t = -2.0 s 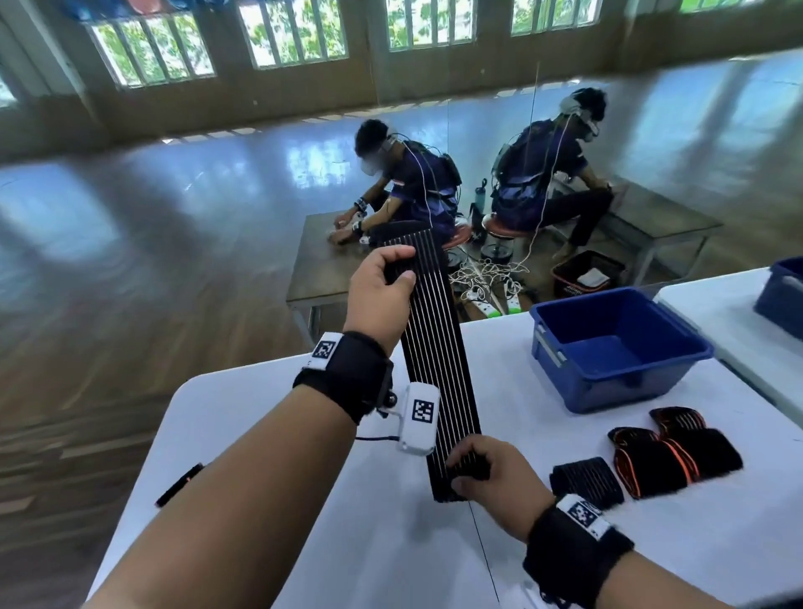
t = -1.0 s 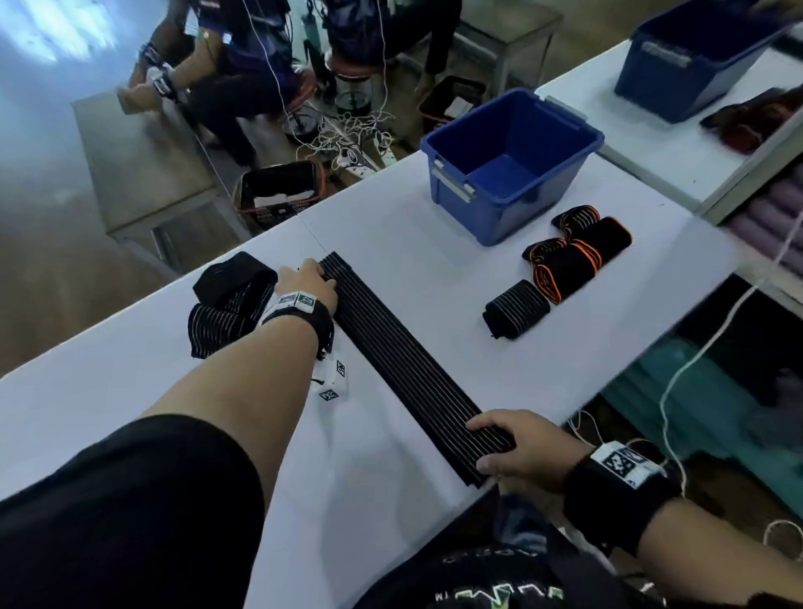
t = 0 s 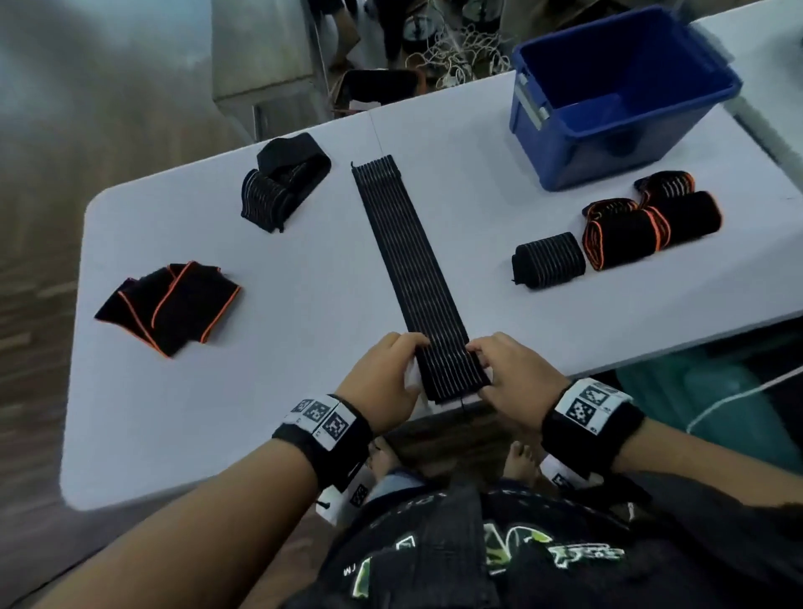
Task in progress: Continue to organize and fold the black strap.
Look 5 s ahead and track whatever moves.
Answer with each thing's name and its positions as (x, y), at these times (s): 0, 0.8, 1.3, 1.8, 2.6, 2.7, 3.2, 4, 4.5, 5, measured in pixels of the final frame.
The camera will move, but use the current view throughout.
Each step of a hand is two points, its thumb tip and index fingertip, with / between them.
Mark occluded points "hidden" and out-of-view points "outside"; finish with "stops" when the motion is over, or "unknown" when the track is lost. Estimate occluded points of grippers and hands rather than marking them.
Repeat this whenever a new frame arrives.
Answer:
black strap with white stripes: (413, 270) (420, 282) (417, 284) (414, 284) (410, 281) (411, 281) (411, 283) (413, 284) (416, 281) (428, 294)
left hand: (416, 387)/(426, 344) (423, 379)/(416, 405) (424, 369)/(415, 386) (423, 372)/(411, 369) (425, 395)/(412, 354) (413, 374)/(405, 347) (400, 347)/(396, 349) (405, 366)/(406, 335) (415, 349)/(410, 344) (416, 334)/(404, 372)
right hand: (484, 389)/(466, 347) (468, 368)/(491, 382) (460, 355)/(479, 373) (453, 359)/(462, 355) (451, 362)/(452, 354) (449, 352)/(459, 359) (448, 334)/(473, 355) (456, 371)/(445, 342) (460, 354)/(475, 354) (459, 331)/(478, 361)

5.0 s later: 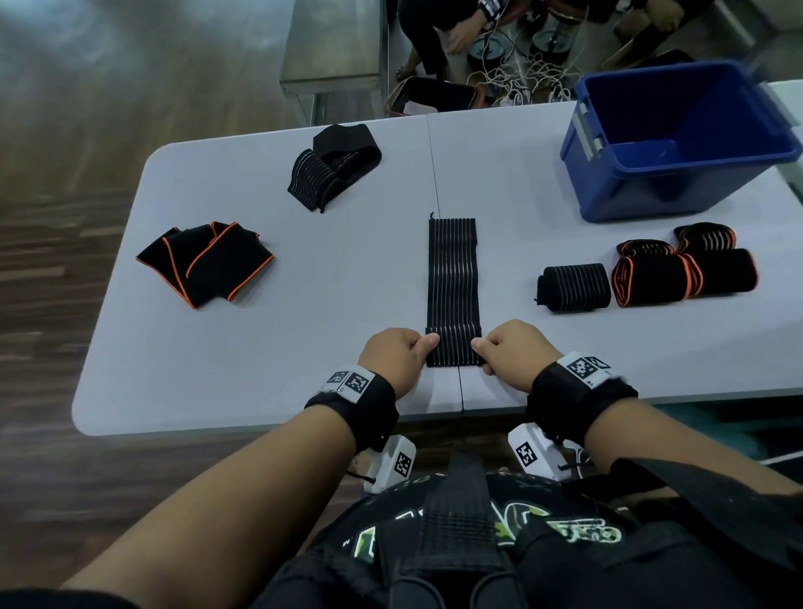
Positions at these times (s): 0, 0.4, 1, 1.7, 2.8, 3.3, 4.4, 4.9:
black strap with white stripes: (453, 294) (455, 298) (454, 295) (454, 303) (457, 300) (457, 310) (453, 319) (458, 314)
left hand: (434, 330)/(415, 364) (439, 340)/(421, 333) (429, 363)/(432, 324) (440, 331)/(429, 350) (434, 334)/(431, 317) (435, 311)/(423, 343) (439, 346)/(439, 309) (437, 335)/(437, 309)
right hand: (476, 335)/(489, 368) (472, 350)/(485, 331) (475, 365)/(477, 323) (481, 325)/(496, 355) (480, 338)/(478, 320) (489, 322)/(496, 349) (466, 329)/(475, 309) (478, 335)/(476, 300)

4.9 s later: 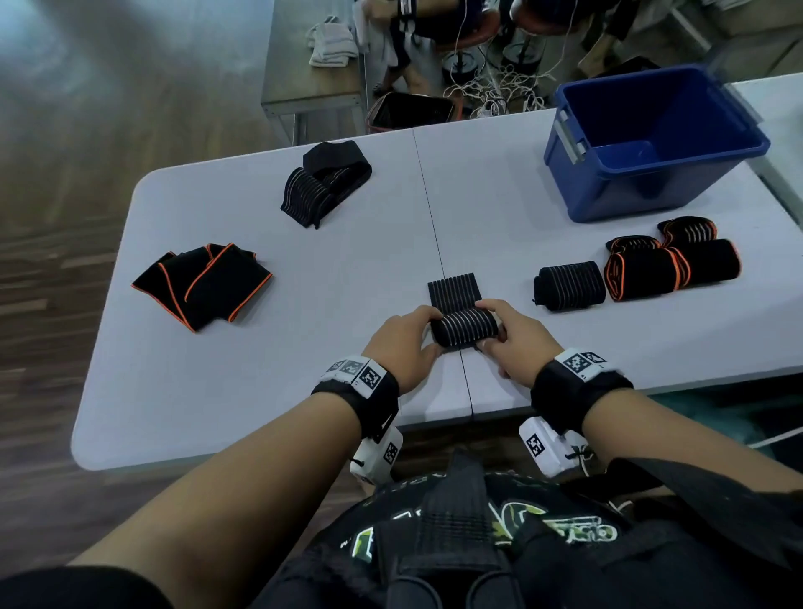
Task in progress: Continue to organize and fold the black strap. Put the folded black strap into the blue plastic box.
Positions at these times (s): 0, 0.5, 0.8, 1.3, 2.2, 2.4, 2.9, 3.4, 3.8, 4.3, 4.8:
black strap with white stripes: (462, 319) (467, 318) (480, 324) (589, 343) (697, 317) (703, 319) (722, 309) stops
black strap with white stripes: (326, 182) (326, 182) (326, 182) (326, 182) (326, 182) (326, 182) (326, 182) (326, 182) (326, 182) (322, 188) (343, 216)
loose black strap with orange trim: (202, 285) (202, 285) (202, 285) (202, 285) (202, 285) (202, 285) (202, 285) (224, 286) (245, 300) (242, 300) (209, 280)
rolled black striped strap: (568, 285) (568, 285) (568, 285) (568, 285) (557, 275) (554, 278) (579, 262) stops
left hand: (440, 341)/(438, 315) (436, 301)/(434, 314) (451, 308)/(445, 306) (570, 298)/(557, 293) (567, 288)/(564, 255) (557, 278)/(547, 264) (374, 301)/(364, 298) (210, 287)/(197, 274) (245, 318)/(239, 296) (249, 316)/(243, 299) (305, 270)/(305, 255)
right hand: (481, 338)/(476, 304) (481, 301)/(497, 336) (491, 313)/(511, 306) (594, 349)/(637, 328) (731, 317)/(770, 301) (757, 290)/(781, 277) (501, 276)/(513, 264) (358, 258)/(370, 249) (318, 217)/(328, 204) (304, 234)/(304, 210) (340, 260)/(345, 246)

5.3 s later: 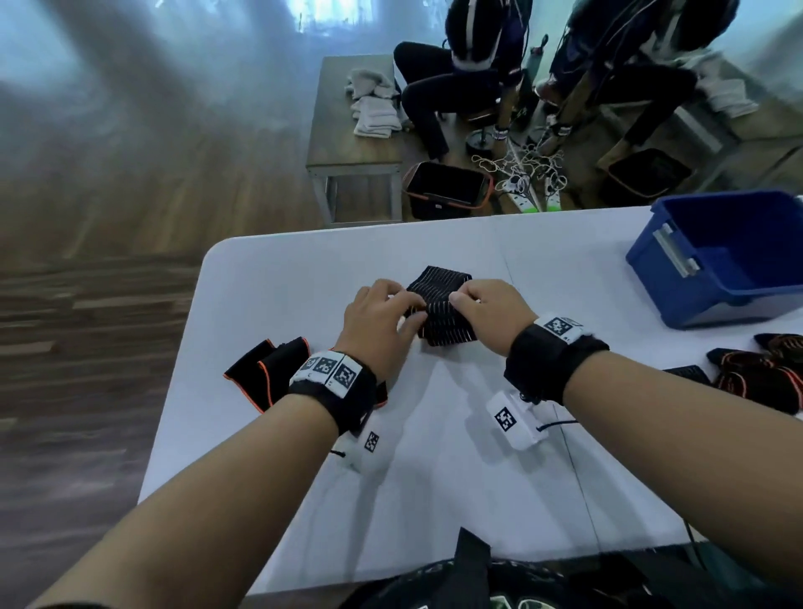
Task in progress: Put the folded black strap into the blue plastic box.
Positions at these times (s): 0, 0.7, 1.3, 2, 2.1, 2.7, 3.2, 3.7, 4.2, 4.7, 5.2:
black strap with white stripes: (442, 305) (502, 293) (509, 309) (527, 310) (528, 307) (535, 293) (553, 276) (575, 243) (591, 267) (535, 255) (512, 386)
left hand: (420, 316)/(420, 307) (500, 250)/(493, 274) (509, 223)/(477, 272) (516, 232)/(533, 252) (537, 230)/(544, 239) (546, 212)/(564, 214) (563, 223)/(561, 187) (565, 212)/(597, 151) (612, 216)/(631, 191) (535, 164)/(548, 134) (466, 288)/(470, 266)
right hand: (454, 292)/(464, 316) (545, 237)/(542, 254) (554, 269)/(577, 262) (571, 247)/(570, 238) (573, 242)/(570, 234) (591, 216)/(590, 212) (607, 212)/(617, 199) (643, 158)/(656, 149) (670, 182)/(662, 170) (554, 374)/(555, 353) (564, 460)/(559, 432)

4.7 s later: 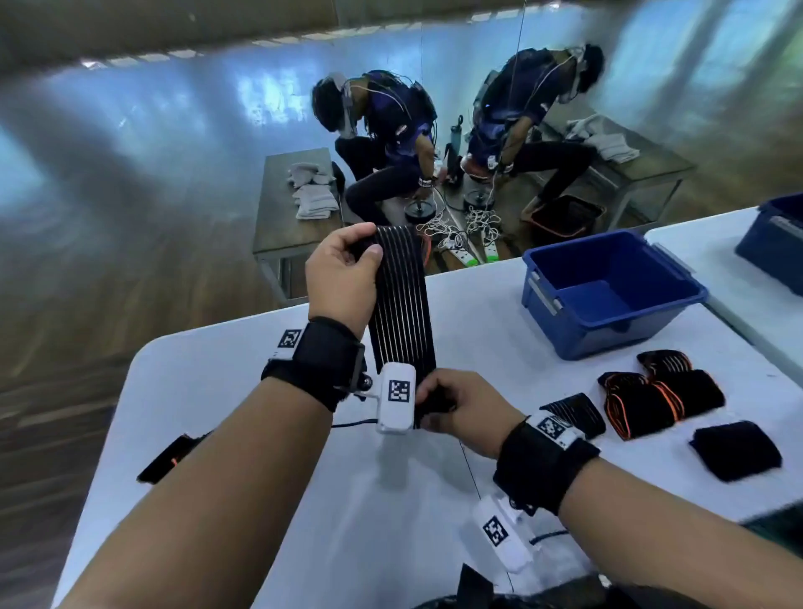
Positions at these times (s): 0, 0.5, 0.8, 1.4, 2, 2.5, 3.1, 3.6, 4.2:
black strap with white stripes: (403, 320) (425, 439) (427, 437) (428, 436) (425, 433) (430, 430) (430, 434) (434, 439) (438, 458)
left hand: (374, 251)/(374, 229) (376, 352)/(376, 332) (393, 357)/(382, 337) (382, 369)/(374, 354) (396, 365)/(378, 347) (434, 495)/(420, 500) (446, 545)/(442, 546) (471, 561)/(455, 539) outside/(468, 575)
right hand: (428, 425)/(422, 407) (461, 507)/(456, 479) (466, 521)/(475, 499) (481, 522)/(478, 504) (488, 528)/(480, 499) (499, 512)/(491, 499) (494, 510)/(481, 500) (488, 515)/(471, 471) (523, 606)/(485, 557)

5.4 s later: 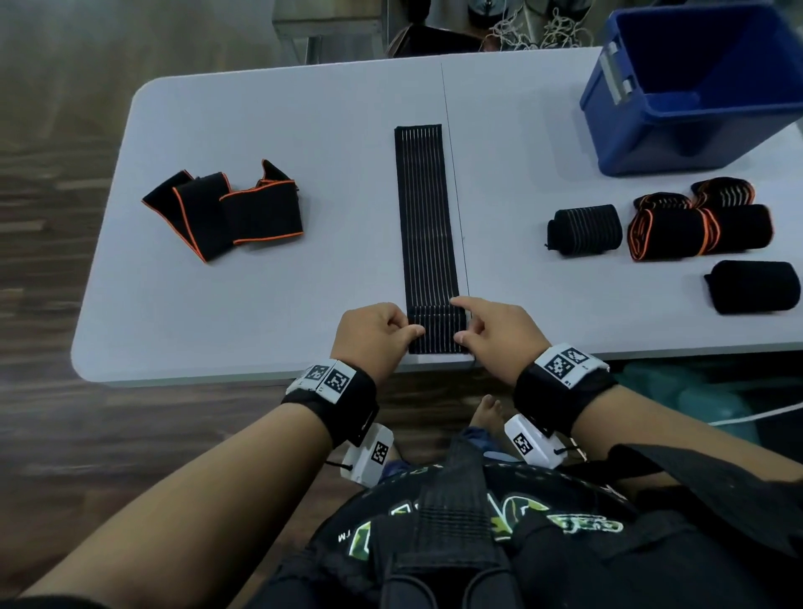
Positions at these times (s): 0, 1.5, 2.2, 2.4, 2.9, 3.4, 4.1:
left hand: (422, 324)/(405, 335) (415, 323)/(409, 299) (404, 292)/(400, 286) (405, 293)/(408, 290) (396, 319)/(412, 289) (407, 290)/(390, 274) (414, 282)/(401, 289)
right hand: (456, 329)/(451, 293) (453, 316)/(451, 294) (453, 292)/(456, 281) (450, 292)/(447, 275) (449, 324)/(449, 273) (445, 296)/(451, 298) (456, 269)/(466, 299)

